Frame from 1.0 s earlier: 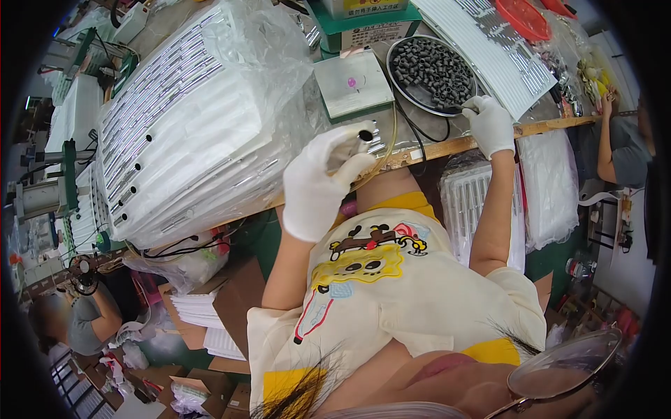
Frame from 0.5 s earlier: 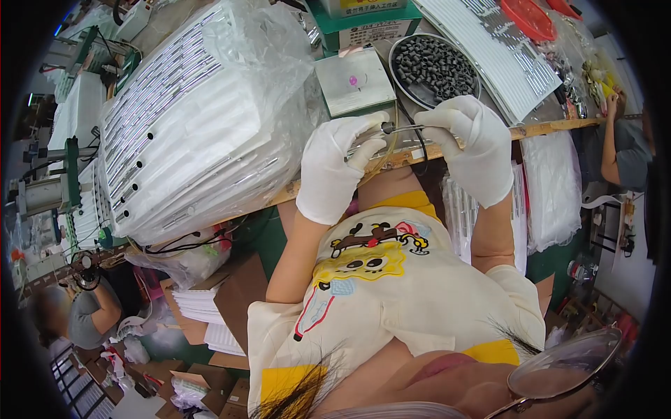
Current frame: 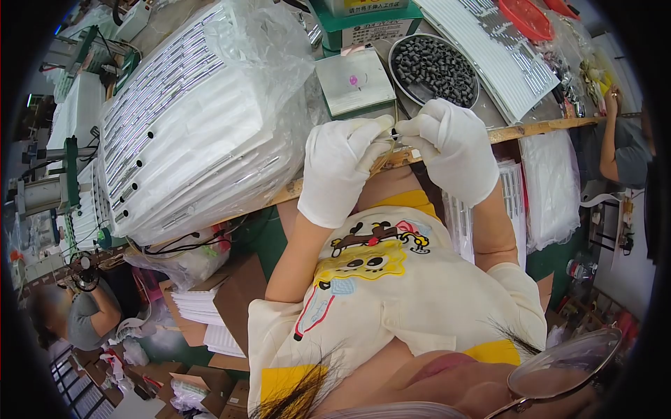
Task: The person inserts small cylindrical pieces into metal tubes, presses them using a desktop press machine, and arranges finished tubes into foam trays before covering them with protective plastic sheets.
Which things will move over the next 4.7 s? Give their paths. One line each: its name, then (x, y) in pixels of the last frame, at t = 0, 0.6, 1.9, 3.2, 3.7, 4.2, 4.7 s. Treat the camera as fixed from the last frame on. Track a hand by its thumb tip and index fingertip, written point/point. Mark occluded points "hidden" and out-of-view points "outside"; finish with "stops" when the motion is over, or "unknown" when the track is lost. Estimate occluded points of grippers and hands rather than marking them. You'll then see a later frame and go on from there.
shiny metal tube: (388, 136) (369, 126) (407, 114) (342, 75) (367, 97) (401, 131) (373, 127)
metal tweezers: (407, 134) hidden (438, 106) (429, 97) (424, 98) (428, 99) (409, 110)
left hand: (378, 147)/(387, 124) (376, 136)/(374, 117) (388, 137)/(377, 118) (361, 78)/(350, 68) (360, 77)/(348, 67) (394, 144)/(401, 135) (368, 142)/(364, 124)
right hand: (413, 136)/(408, 130) (481, 117)/(478, 105) (419, 116)/(422, 98) (422, 105)/(421, 88) (419, 106)/(417, 91) (417, 116)/(401, 87) (388, 124)/(392, 108)

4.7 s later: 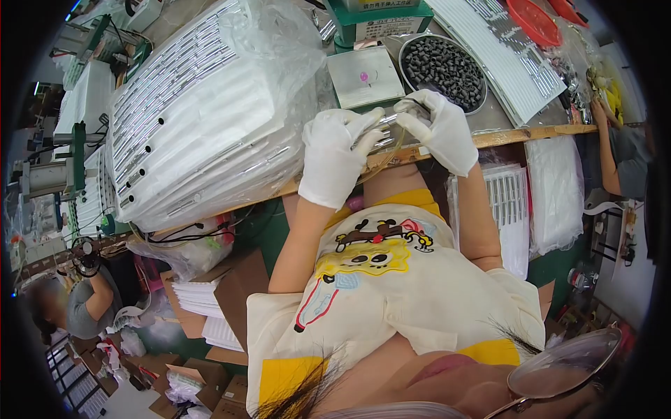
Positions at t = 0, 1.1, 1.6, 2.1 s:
metal tweezers: (417, 106) (398, 119) (410, 102) (409, 103)
left hand: (377, 136)/(374, 118) (347, 136)/(330, 110) (344, 114)/(334, 95) (343, 114)/(333, 90)
right hand: (397, 119)/(401, 104) (394, 123)/(394, 111) (397, 107)/(406, 90) (397, 107)/(405, 90)

